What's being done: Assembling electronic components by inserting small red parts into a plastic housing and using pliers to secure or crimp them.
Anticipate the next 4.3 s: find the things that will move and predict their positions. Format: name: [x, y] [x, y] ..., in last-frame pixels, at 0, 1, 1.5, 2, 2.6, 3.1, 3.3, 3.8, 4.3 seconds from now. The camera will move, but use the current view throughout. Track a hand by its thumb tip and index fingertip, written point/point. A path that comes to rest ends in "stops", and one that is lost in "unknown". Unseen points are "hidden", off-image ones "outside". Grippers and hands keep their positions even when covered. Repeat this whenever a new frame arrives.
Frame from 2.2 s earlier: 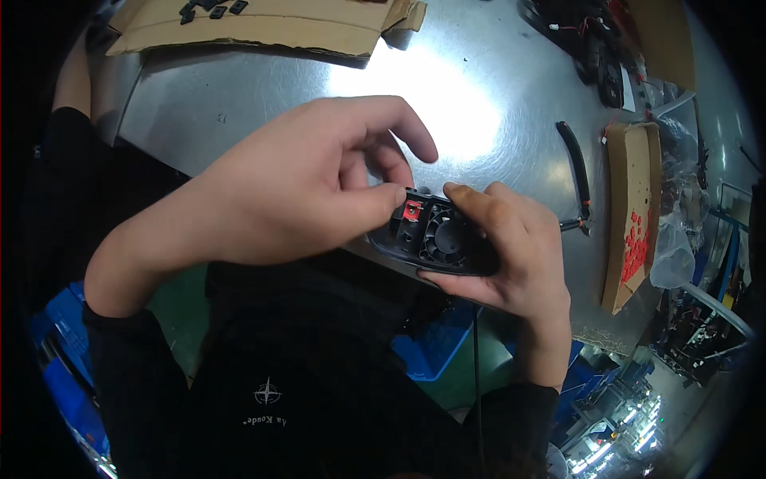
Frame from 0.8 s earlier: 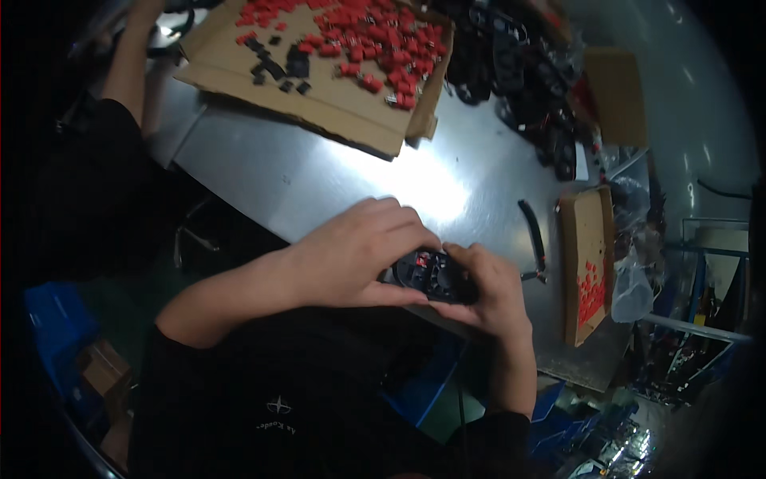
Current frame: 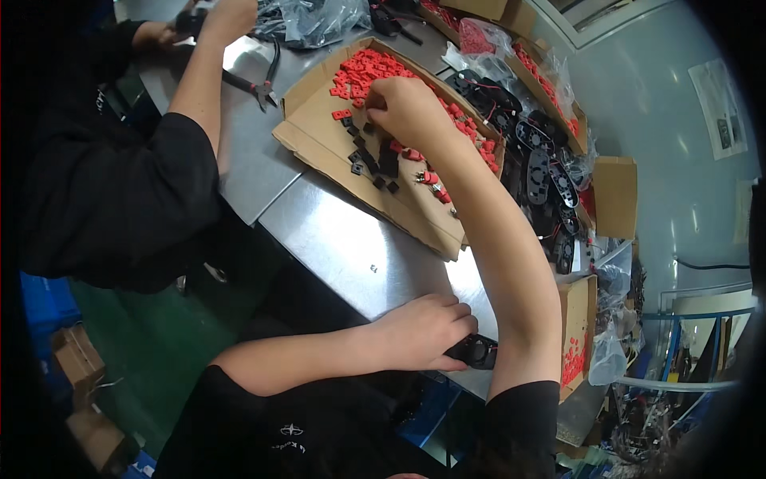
small red plastic clip: hidden [494, 290] [469, 336] [469, 338] [467, 340] [464, 336] stops
black-handled pliers: [534, 327] [534, 327] [534, 327] [534, 327] [534, 327] [534, 327] [534, 327] [528, 331] [557, 373]
right hand: [372, 113]/[373, 100] [499, 299]/[501, 290] [473, 347]/[478, 340] [472, 348]/[477, 338] [468, 354]/[475, 343] [467, 360]/[470, 340] [467, 365]/[467, 342] [496, 356]/[531, 296] [614, 426]/[614, 346]

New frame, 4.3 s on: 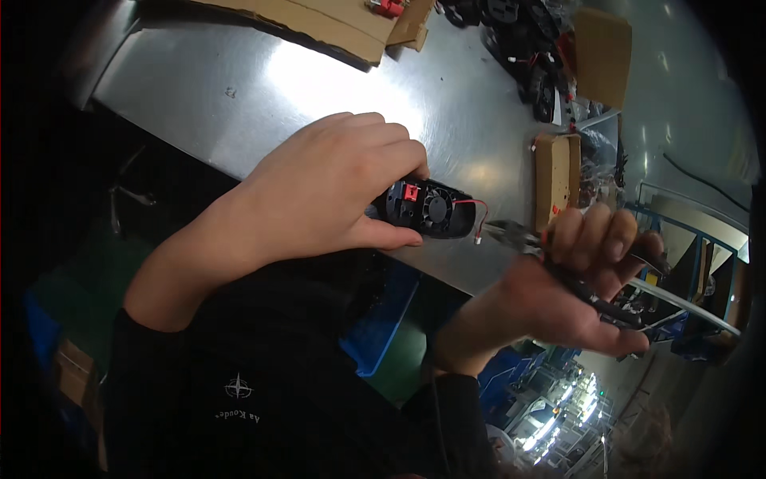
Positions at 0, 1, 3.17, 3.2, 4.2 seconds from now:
black plastic fan housing: [425, 207] [426, 217] [435, 227] [435, 227] [433, 236]
small red plastic clip: [410, 192] hidden [417, 208] [416, 208] [419, 223]
black-handled pliers: [565, 261] [481, 220] [550, 238] [550, 236] [536, 195]
left hand: [407, 234]/[406, 182] [403, 233]/[410, 187] [401, 239]/[399, 191] [398, 238]/[399, 191] [395, 251]/[404, 203]
right hand: [640, 356]/[653, 232] [602, 381]/[565, 174] [624, 297]/[554, 233] [623, 289]/[555, 236] [636, 166]/[585, 236]

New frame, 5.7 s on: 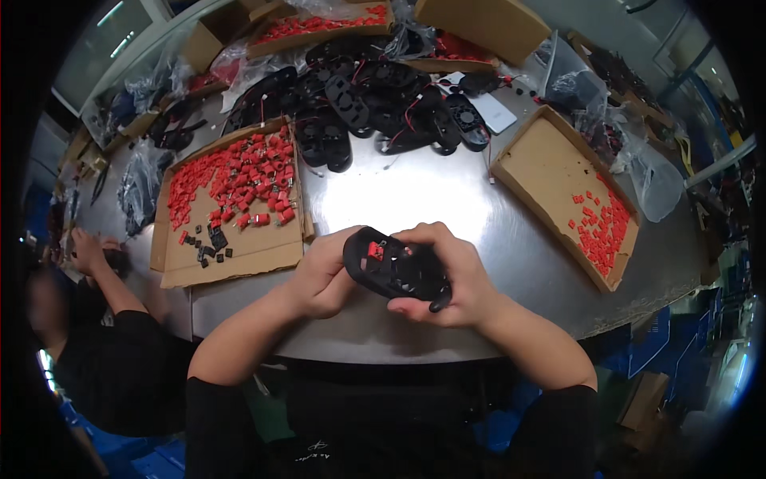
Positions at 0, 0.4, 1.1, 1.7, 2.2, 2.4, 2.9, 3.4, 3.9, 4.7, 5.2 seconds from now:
black plastic fan housing: [399, 269] [404, 267] [413, 274] [412, 276] [412, 280] [410, 283] [411, 289] [405, 269] [401, 274] [412, 286] [418, 291]
small red plastic clip: [376, 250] [388, 260] [401, 269] [401, 269] [402, 274] [400, 278] [396, 269] [391, 259] [386, 262] [399, 277] [407, 284]
black-handled pliers: [433, 278] [437, 277] [463, 229] [376, 255] [421, 226] [423, 223] [393, 206] [437, 277] [440, 285] [442, 290] [449, 263]
left hand: [364, 261]/[384, 254] [390, 295]/[392, 237] [405, 304]/[395, 255] [403, 298]/[391, 261] [399, 304]/[396, 269] [396, 307]/[393, 275] [399, 309]/[398, 282] [394, 298]/[396, 248] [374, 284]/[379, 253] [395, 316]/[398, 261] [408, 319]/[401, 274]
right hand: [389, 310]/[397, 237] [413, 293]/[412, 242] [537, 285]/[467, 172] [421, 298]/[365, 228] [442, 190]/[428, 227] [440, 174]/[430, 222] [397, 183]/[393, 248] [405, 299]/[407, 244] [396, 309]/[399, 243] [415, 318]/[413, 262] [549, 312]/[456, 199]

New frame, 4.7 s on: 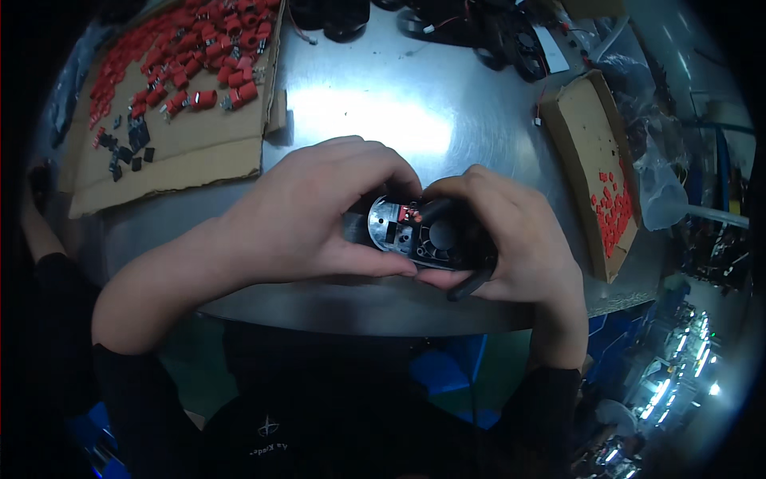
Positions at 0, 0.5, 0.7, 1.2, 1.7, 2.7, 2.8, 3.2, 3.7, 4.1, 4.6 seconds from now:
black plastic fan housing: [426, 232] [437, 243] [432, 245] [435, 241] [427, 235] [436, 234] [432, 234] [439, 242] [440, 247] [435, 246] [434, 251]
small red plastic clip: [408, 214] [419, 228] [415, 224] [417, 222] [413, 220] [421, 217] [419, 217] [422, 222] [426, 229] [424, 228] [421, 234]
black-handled pliers: [469, 248] [542, 233] [497, 240] [513, 225] [505, 233] [506, 261] [503, 269] [506, 280] [497, 263] [481, 292] [496, 267]
left hand: [394, 273]/[412, 190] [412, 279]/[415, 212] [413, 272]/[410, 211] [416, 266]/[406, 209] [410, 264]/[403, 205] [415, 254]/[391, 198] [418, 258]/[392, 202] [427, 266]/[398, 201] [428, 265]/[396, 204] [426, 275]/[393, 208] [426, 278]/[389, 212]
right hand: [421, 278]/[434, 196] [689, 370]/[627, 156] [646, 364]/[576, 184] [658, 259]/[567, 179] [639, 235]/[551, 184] [639, 297]/[546, 238] [635, 310]/[541, 247] [624, 387]/[560, 267] [644, 343]/[542, 234] [564, 414]/[502, 281] [638, 350]/[541, 240]

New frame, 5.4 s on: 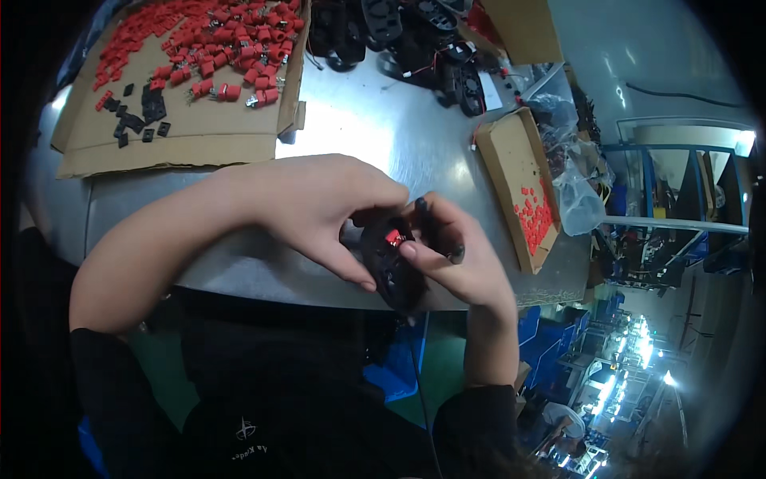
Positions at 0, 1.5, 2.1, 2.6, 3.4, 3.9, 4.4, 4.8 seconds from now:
black plastic fan housing: [394, 261] [378, 231] [375, 229] [377, 234] [389, 227] [384, 231] [378, 239] [380, 247]
black-handled pliers: hidden [478, 229] [471, 216] [469, 235] [472, 222] [487, 234] [499, 209] [484, 196]
left hand: [363, 277]/[378, 223] [368, 259]/[378, 202] [372, 252]/[380, 195] [374, 256]/[377, 212] [381, 247]/[373, 203] [381, 252]/[379, 204] [376, 259]/[381, 207] [376, 262]/[365, 220]
right hand: [405, 245]/[404, 213] [588, 238]/[508, 188] [577, 214]/[501, 176] [589, 300]/[492, 190] [591, 264]/[470, 203] [579, 259]/[479, 245] [567, 197]/[484, 238] [530, 171]/[471, 237]

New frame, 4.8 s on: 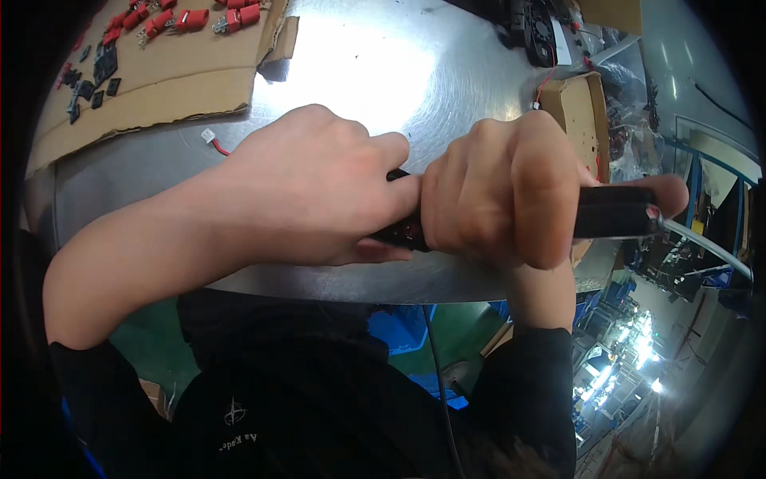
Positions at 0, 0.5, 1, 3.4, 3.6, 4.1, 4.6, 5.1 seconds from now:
black plastic fan housing: [395, 225] [417, 220] [422, 212] [418, 206] [414, 209] [417, 192] [437, 205] [445, 202]
small red plastic clip: [409, 230] hidden hidden [426, 210] [424, 213] [421, 197] hidden hidden
black-handled pliers: [572, 212] [557, 234] [537, 283] [588, 173] [566, 180] [572, 184] [541, 255] [538, 242]
left hand: [387, 245]/[378, 186] [392, 244]/[420, 174] [392, 244]/[425, 162] [404, 220]/[399, 164] [393, 219]/[390, 170] [404, 223]/[417, 161] [404, 211]/[444, 148] [396, 207]/[437, 148]
right hand: [653, 197]/[535, 273] [699, 303]/[622, 215] [622, 403]/[548, 275] [682, 166]/[570, 212] [679, 162]/[552, 242] [692, 209]/[582, 195] [659, 364]/[563, 231] [664, 354]/[586, 221]

